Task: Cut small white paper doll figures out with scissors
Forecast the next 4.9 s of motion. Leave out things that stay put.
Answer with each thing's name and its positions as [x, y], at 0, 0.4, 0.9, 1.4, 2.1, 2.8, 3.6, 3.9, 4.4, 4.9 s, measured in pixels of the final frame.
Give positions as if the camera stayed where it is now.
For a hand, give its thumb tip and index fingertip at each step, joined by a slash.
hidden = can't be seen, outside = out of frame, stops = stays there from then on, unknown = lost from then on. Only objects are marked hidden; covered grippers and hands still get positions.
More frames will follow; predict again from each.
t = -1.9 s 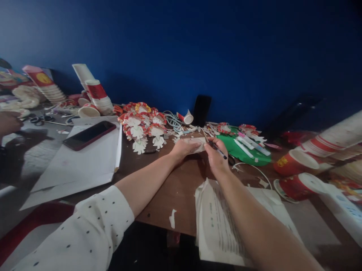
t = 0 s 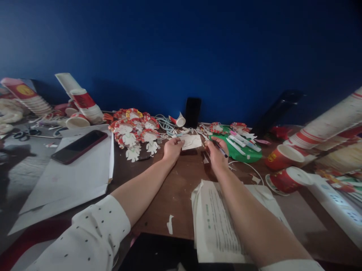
white paper card: [192, 142] [202, 142] [191, 137] [180, 138] [181, 133] [176, 131] [181, 133] stops
black-handled scissors: [224, 160] [224, 160] [224, 160] [212, 153] [205, 150] [197, 149] [196, 150] stops
black pen: [221, 150] [221, 149] [215, 151] [192, 152] [192, 152] hidden hidden hidden hidden hidden
white paper doll template: [189, 141] [187, 141] [166, 139] stops
left hand: [184, 140]/[184, 140] [185, 141]/[185, 141] [193, 140]/[190, 140] [188, 142]/[186, 141] [187, 140]/[185, 140] [185, 134]/[182, 136] [188, 137]/[186, 139] stops
right hand: [206, 140]/[211, 138] [209, 141]/[214, 138] [201, 142]/[206, 137] [217, 147]/[217, 135] [209, 147]/[208, 141] [190, 152]/[192, 149] [192, 151]/[191, 149] [191, 151]/[191, 151] stops

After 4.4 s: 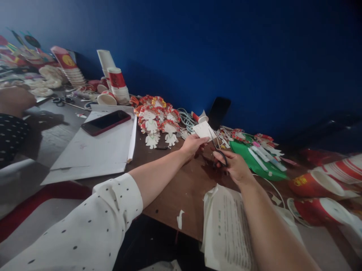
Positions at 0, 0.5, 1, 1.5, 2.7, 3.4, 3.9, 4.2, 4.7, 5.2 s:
right hand: [213, 153]/[211, 154] [212, 152]/[210, 154] [212, 152]/[209, 152] [213, 154]/[209, 152] [214, 152]/[211, 152] [216, 150]/[214, 153] [215, 150]/[216, 156] [215, 150]/[217, 157] [214, 150]/[217, 158] [210, 152]/[207, 151]

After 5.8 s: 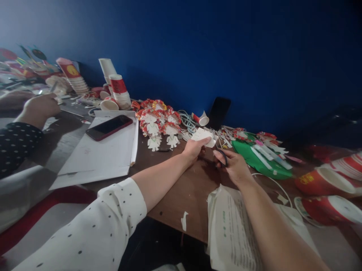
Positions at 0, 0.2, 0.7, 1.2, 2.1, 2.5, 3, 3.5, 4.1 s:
right hand: [213, 151]/[211, 155] [213, 150]/[210, 153] [215, 152]/[213, 157] [215, 151]/[212, 156] [214, 152]/[211, 154] [215, 152]/[212, 156] [214, 153]/[217, 160] [216, 154]/[215, 156] [215, 153]/[213, 154]

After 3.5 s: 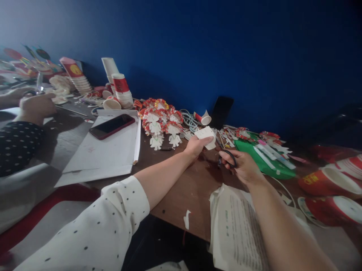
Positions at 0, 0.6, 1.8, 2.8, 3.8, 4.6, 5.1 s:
left hand: [214, 137]/[211, 136] [213, 137]/[211, 136] [213, 136]/[209, 136] [212, 137]/[209, 137] [213, 139]/[210, 140] [219, 144]/[216, 143] [220, 144]/[217, 143]

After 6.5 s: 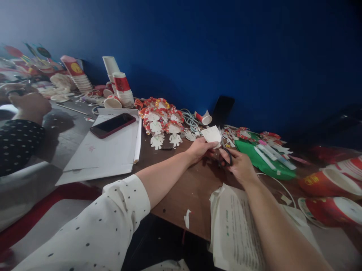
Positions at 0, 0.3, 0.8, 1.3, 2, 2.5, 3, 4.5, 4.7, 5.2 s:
left hand: [221, 143]/[218, 143] [222, 143]/[217, 142] [226, 147]/[221, 144] [224, 148]/[221, 145] [216, 139]/[217, 142] [217, 139]/[216, 142] [216, 140]/[216, 142] [219, 136]/[218, 145] [210, 132]/[212, 139] [211, 134]/[208, 138]

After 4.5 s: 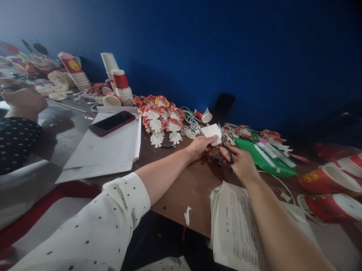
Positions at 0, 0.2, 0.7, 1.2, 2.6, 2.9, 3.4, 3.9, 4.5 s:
left hand: [219, 134]/[218, 143] [211, 130]/[212, 137] [211, 132]/[208, 136] [212, 133]/[210, 135] [214, 134]/[212, 138] stops
right hand: [219, 148]/[216, 148] [217, 148]/[215, 150] [217, 148]/[215, 150] [217, 147]/[217, 153] [222, 148]/[223, 154] stops

